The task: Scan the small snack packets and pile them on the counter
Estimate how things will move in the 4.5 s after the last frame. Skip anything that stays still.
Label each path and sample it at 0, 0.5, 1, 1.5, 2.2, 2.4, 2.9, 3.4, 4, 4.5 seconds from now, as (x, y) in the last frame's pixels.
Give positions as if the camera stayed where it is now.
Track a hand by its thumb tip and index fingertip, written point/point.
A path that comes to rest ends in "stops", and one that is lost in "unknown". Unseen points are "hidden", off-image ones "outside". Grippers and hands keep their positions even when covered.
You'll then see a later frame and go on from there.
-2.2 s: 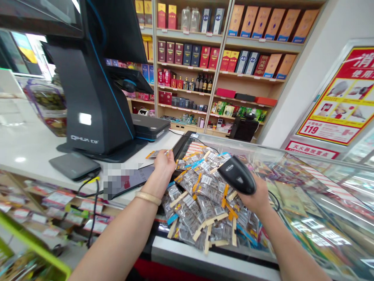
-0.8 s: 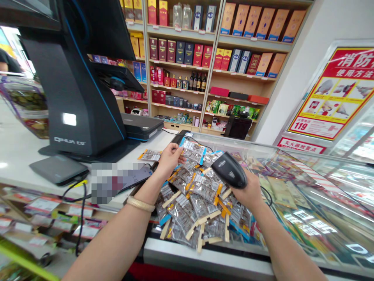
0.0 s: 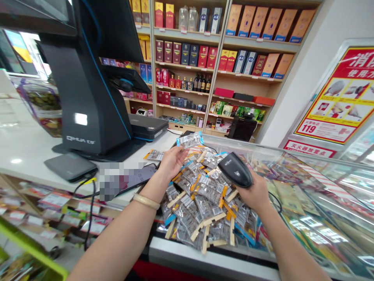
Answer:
blue-edged snack packet: (191, 140) (150, 153) (144, 160) (144, 160) (144, 160) (144, 160) (144, 160) (144, 160) hidden hidden
blue-edged snack packet: hidden hidden hidden hidden (210, 152) (210, 151) (163, 146) (152, 155) stops
orange-edged snack packet: hidden hidden hidden hidden hidden hidden hidden hidden (188, 156) (191, 144)
left hand: (183, 148)/(180, 145) (160, 148)/(164, 145) (188, 154)/(186, 153) (193, 155)/(184, 160) (206, 164)/(198, 163) (207, 164)/(198, 163) (167, 147)/(166, 147) (184, 149)/(181, 149) (192, 159)/(186, 149) (185, 150)/(183, 148)

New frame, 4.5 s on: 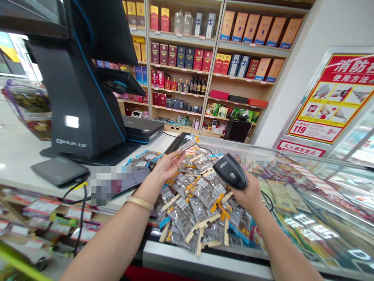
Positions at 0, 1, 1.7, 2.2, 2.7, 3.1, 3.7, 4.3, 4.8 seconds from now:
orange-edged snack packet: (186, 146) (194, 149) (149, 152) (149, 152) hidden hidden hidden hidden hidden
orange-edged snack packet: hidden hidden hidden (182, 178) (178, 160) (186, 143) (200, 149) (142, 154) (142, 154)
left hand: (180, 152)/(178, 150) (198, 163)/(196, 159) (165, 149)/(164, 147) (184, 176)/(180, 178) (174, 152)/(171, 153) (190, 156)/(182, 158) (200, 166)/(191, 165) (163, 146)/(158, 147) (201, 169)/(202, 159)

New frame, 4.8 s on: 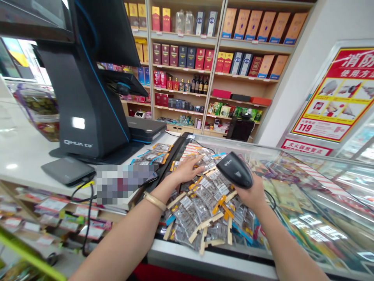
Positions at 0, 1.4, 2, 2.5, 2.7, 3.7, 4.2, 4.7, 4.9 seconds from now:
orange-edged snack packet: (205, 163) (211, 150) (161, 146) (156, 150) hidden hidden hidden hidden hidden
blue-edged snack packet: (168, 196) (168, 196) (168, 196) (168, 196) (168, 194) (197, 141) (213, 154) (159, 146) (148, 152)
left hand: (204, 168)/(204, 158) (205, 164)/(199, 163) (168, 146)/(165, 148) (181, 171)/(179, 173) (170, 184)/(169, 185) (192, 153)/(183, 154) (203, 166)/(195, 166) (166, 145)/(162, 149) (167, 148)/(163, 149)

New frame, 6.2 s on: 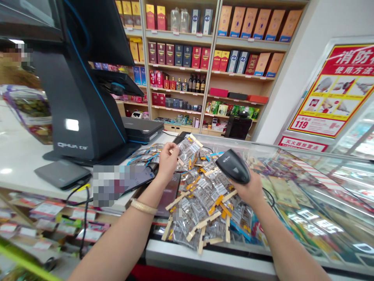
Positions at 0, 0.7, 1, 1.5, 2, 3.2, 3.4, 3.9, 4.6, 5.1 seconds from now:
black barcode scanner: (233, 166) (225, 169) (223, 170) (227, 171) (228, 169) (221, 176) (219, 175) (224, 172) stops
cream-edged snack packet: (188, 149) (194, 145) (194, 147) (157, 145) (150, 152) (150, 152) hidden hidden hidden hidden
orange-edged snack packet: hidden hidden hidden hidden (185, 162) (196, 151) (199, 155) (182, 140) (154, 150) (154, 150)
left hand: (180, 148)/(177, 150) (190, 152)/(183, 153) (191, 152)/(184, 153) (167, 145)/(163, 146) (185, 151)/(186, 149) (194, 159)/(191, 147) (195, 163)/(197, 150) (181, 150)/(174, 140) (180, 163)/(181, 154) (183, 171)/(181, 160)
right hand: (231, 177)/(232, 173) (228, 181)/(225, 173) (226, 181)/(224, 177) (228, 181)/(227, 172) (229, 180)/(227, 172) (226, 185)/(223, 178) (224, 186)/(221, 179) (227, 182)/(224, 174) (228, 180)/(226, 168) (228, 181)/(225, 172)

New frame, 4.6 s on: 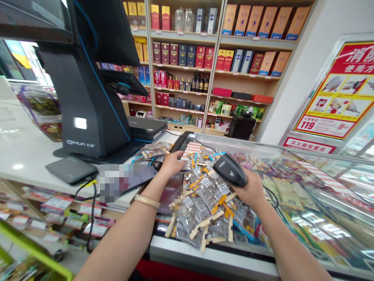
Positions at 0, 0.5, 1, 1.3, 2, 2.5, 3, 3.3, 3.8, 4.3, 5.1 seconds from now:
orange-edged snack packet: hidden (187, 161) (188, 149) (197, 154) (184, 147) (155, 148) (155, 148) hidden hidden hidden hidden
blue-edged snack packet: hidden hidden hidden hidden hidden hidden (195, 169) (191, 158) (198, 152) (187, 144) (155, 148)
left hand: (183, 162)/(184, 153) (186, 169)/(184, 159) (190, 155)/(188, 151) (199, 161)/(198, 153) (184, 148)/(182, 149) (174, 147)/(174, 147) (195, 180)/(194, 169) (192, 163)/(189, 158) (199, 161)/(190, 157) (188, 148)/(181, 147) (191, 170)/(184, 170)
right hand: (231, 180)/(230, 168) (231, 181)/(229, 172) (230, 181)/(228, 173) (228, 182)/(227, 177) (230, 181)/(229, 174) (231, 180)/(229, 169) (230, 180)/(229, 171) (231, 180)/(229, 172) (231, 179)/(230, 174) (232, 179)/(231, 173) (232, 179)/(231, 170)

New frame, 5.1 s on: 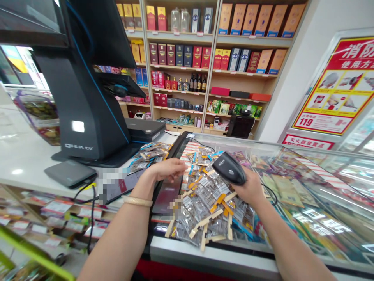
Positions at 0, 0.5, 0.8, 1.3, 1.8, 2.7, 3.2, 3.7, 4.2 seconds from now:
orange-edged snack packet: hidden (206, 184) (206, 185) (204, 184) (201, 153) (154, 149) stops
orange-edged snack packet: hidden hidden hidden hidden hidden hidden hidden (213, 179) (201, 156)
left hand: (190, 170)/(183, 170) (193, 161)/(189, 161) (201, 195)/(202, 179) (198, 183)/(190, 173) (198, 160)/(187, 162) (160, 144)/(159, 149) (204, 166)/(202, 162) (220, 189)/(211, 175) (202, 161)/(197, 158)

